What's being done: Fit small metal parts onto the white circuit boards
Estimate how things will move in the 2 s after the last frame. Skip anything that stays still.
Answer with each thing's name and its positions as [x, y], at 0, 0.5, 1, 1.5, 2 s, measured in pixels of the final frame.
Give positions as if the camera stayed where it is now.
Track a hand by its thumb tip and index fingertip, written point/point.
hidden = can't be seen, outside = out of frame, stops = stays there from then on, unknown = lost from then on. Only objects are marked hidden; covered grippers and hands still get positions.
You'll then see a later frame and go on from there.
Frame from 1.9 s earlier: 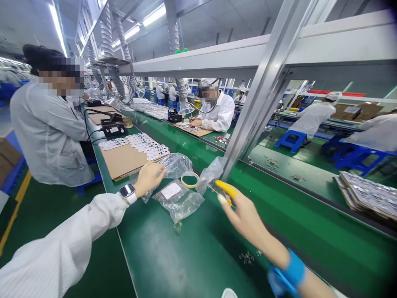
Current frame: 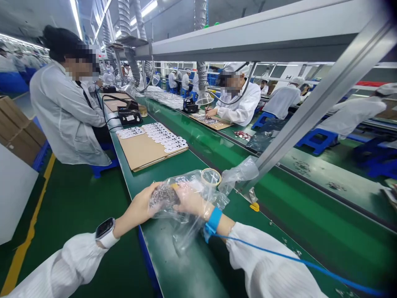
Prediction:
clear plastic bag of metal parts: [177, 203] [190, 216] [209, 233] [252, 246] outside

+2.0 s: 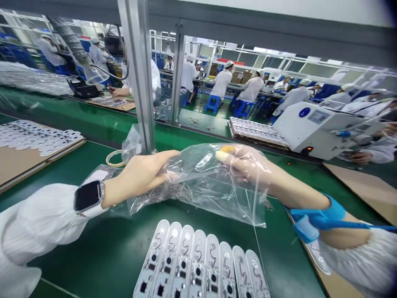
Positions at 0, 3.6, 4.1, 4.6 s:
clear plastic bag of metal parts: [195, 184] [155, 177] stops
left hand: [170, 169]/[177, 153] outside outside outside

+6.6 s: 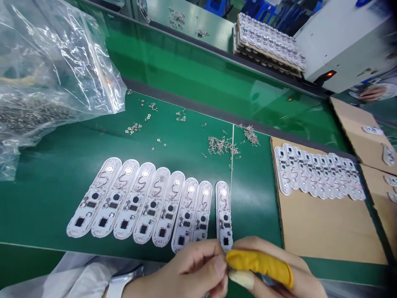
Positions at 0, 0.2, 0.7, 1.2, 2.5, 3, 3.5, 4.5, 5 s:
white oval circuit board: [94, 197] [94, 197] [94, 197] [94, 197] [94, 197] [94, 197] [94, 197] [94, 197] [95, 208]
white oval circuit board: [115, 199] [115, 199] [115, 199] [115, 199] [115, 199] [115, 199] [115, 199] [115, 199] [121, 206]
white oval circuit board: [152, 205] [152, 205] [152, 205] [152, 205] [152, 205] [144, 228] [140, 237] [140, 237] [155, 216]
white oval circuit board: [169, 209] [169, 209] [169, 209] [169, 209] [169, 210] [159, 244] [163, 185] [164, 62] [164, 62]
white oval circuit board: [185, 215] [185, 215] [185, 215] [185, 215] [184, 219] [179, 245] [195, 201] [177, 62] [177, 62]
white oval circuit board: [202, 217] [202, 217] [202, 217] [202, 217] [201, 219] [194, 253] [250, 208] [190, 65] [190, 65]
white oval circuit board: [223, 216] [223, 216] [223, 216] [223, 216] [220, 215] [212, 241] [264, 190] [201, 73] [201, 73]
left hand: [231, 257]/[217, 283] [240, 255]/[233, 289] [232, 224]/[237, 249] [252, 277]/[256, 282] [174, 269]/[184, 234] [164, 279]/[178, 273] [167, 243]/[192, 232] unknown

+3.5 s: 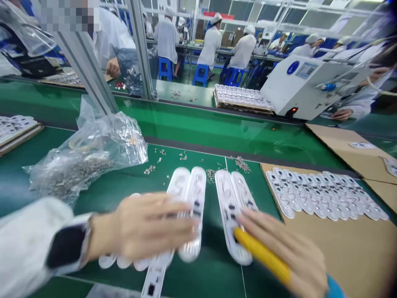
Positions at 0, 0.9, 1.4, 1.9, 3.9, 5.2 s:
white oval circuit board: [109, 258] [109, 258] [118, 240] [143, 198] [126, 114] [126, 114]
white oval circuit board: [125, 260] [125, 260] [133, 241] [160, 205] [133, 115] [133, 115]
white oval circuit board: [143, 262] [143, 262] [149, 235] [196, 197] [140, 117] [140, 117]
white oval circuit board: [158, 269] [158, 269] [167, 248] [225, 206] [148, 117] [148, 117]
white oval circuit board: [174, 207] [170, 122] stops
white oval circuit board: [194, 214] [178, 122] stops
white oval circuit board: [231, 217] [174, 112] stops
white oval circuit board: [247, 207] [187, 117] stops
white oval circuit board: [280, 195] [280, 195] [280, 195] [280, 195] [300, 227] [176, 242]
white oval circuit board: hidden hidden hidden hidden [299, 219] [185, 256]
white oval circuit board: hidden hidden hidden hidden [316, 222] [198, 270]
right hand: [251, 243]/[230, 225] [170, 229]/[168, 208] [138, 284]/[136, 263] [202, 222]/[190, 212] [316, 262]/[310, 236] [186, 224]/[184, 229]

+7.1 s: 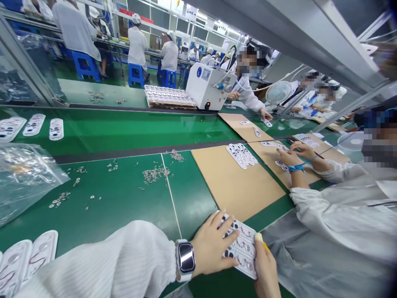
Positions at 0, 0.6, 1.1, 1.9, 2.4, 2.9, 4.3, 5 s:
white oval circuit board: [236, 258] [121, 253] hidden hidden hidden [57, 287] stops
white oval circuit board: [239, 246] [138, 256] hidden hidden hidden [81, 285] stops
white oval circuit board: [242, 232] [154, 258] hidden hidden hidden [105, 270] stops
white oval circuit board: hidden hidden hidden [230, 204] [237, 255] [163, 237] [126, 249] [123, 251]
white oval circuit board: hidden hidden hidden [235, 199] [241, 245] [175, 253] [143, 244] [141, 246]
white oval circuit board: hidden hidden hidden [240, 194] [244, 233] [190, 262] [157, 241] [156, 243]
left hand: [243, 266]/[239, 231] outside/[159, 286] unknown
right hand: [252, 232]/[247, 238] [124, 228]/[134, 231] [205, 157]/[205, 151] [234, 211]/[236, 194] [252, 237]/[246, 240] [174, 213]/[179, 221] [176, 159]/[178, 154] [248, 144]/[249, 145]

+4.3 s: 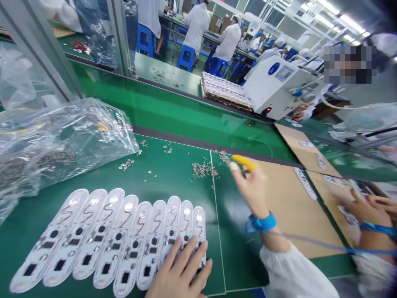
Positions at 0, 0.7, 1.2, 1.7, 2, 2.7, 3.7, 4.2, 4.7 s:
white oval circuit board: [305, 183] [303, 183] [272, 201] [210, 238] stops
right hand: [236, 164]/[236, 158] [321, 174]/[320, 175] unknown

